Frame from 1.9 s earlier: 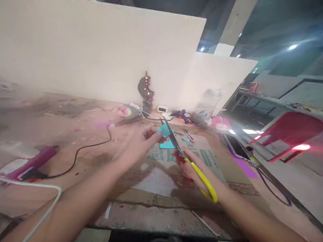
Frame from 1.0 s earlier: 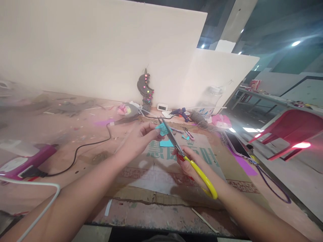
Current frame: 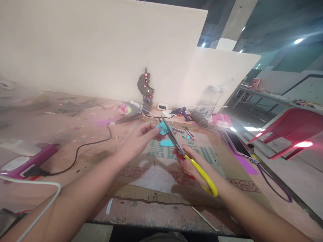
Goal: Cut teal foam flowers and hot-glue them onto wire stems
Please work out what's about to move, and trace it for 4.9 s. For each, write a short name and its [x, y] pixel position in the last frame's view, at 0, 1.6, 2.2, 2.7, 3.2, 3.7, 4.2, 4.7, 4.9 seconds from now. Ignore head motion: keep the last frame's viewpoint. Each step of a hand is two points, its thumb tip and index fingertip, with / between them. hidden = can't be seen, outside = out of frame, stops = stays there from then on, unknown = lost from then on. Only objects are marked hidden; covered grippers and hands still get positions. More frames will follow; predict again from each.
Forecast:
small teal foam piece: [163, 128] [168, 131] [169, 132] [168, 132] [167, 130] [164, 129] [162, 129] [160, 128] [162, 131]
left hand: [162, 128]/[160, 135] [170, 136]/[168, 144] [171, 137]/[169, 147] [169, 135]/[168, 144] [166, 133]/[165, 142] [163, 129]/[162, 135] [161, 126]/[160, 134] [165, 131]/[163, 136] [168, 134]/[166, 140]

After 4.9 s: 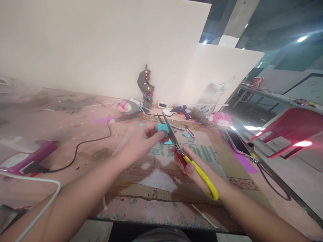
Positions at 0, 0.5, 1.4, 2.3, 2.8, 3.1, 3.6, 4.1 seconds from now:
left hand: [168, 132]/[166, 138] [167, 133]/[166, 139] [165, 130]/[160, 139] [170, 134]/[166, 142] [168, 133]/[164, 141] [165, 130]/[161, 139] [164, 126]/[158, 134] [166, 129]/[161, 135]

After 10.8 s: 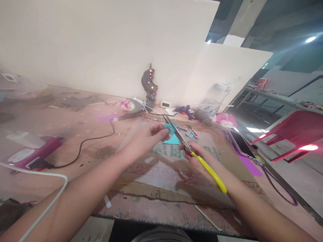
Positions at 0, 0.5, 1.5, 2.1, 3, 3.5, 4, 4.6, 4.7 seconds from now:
left hand: [170, 130]/[165, 139] [170, 130]/[165, 138] [169, 128]/[164, 135] [168, 124]/[162, 132] [170, 128]/[163, 133] [170, 132]/[165, 138] [170, 129]/[165, 136] stops
right hand: [187, 159]/[180, 152] [185, 158]/[179, 154] [187, 158]/[179, 154] [187, 159]/[179, 155] [191, 160]/[177, 153] [195, 165]/[177, 154] [188, 162]/[177, 155] [192, 160]/[179, 154] [192, 160]/[179, 154]

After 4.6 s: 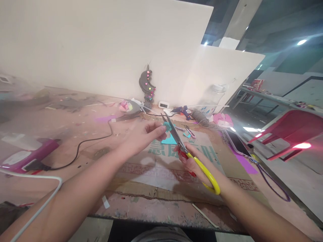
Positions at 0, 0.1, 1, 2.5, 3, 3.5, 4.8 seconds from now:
left hand: [168, 127]/[163, 136] [168, 129]/[164, 136] [166, 129]/[161, 137] [170, 135]/[168, 143] [169, 131]/[164, 138] [170, 132]/[164, 139] [165, 126]/[160, 134]

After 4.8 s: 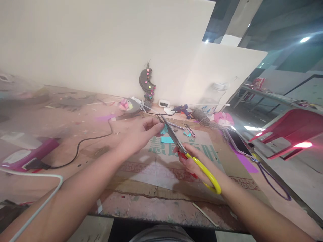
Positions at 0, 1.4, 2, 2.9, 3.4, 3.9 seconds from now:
left hand: [165, 125]/[160, 133] [171, 131]/[164, 138] [167, 127]/[164, 133] [166, 126]/[163, 133] [167, 125]/[161, 133] [165, 126]/[159, 133]

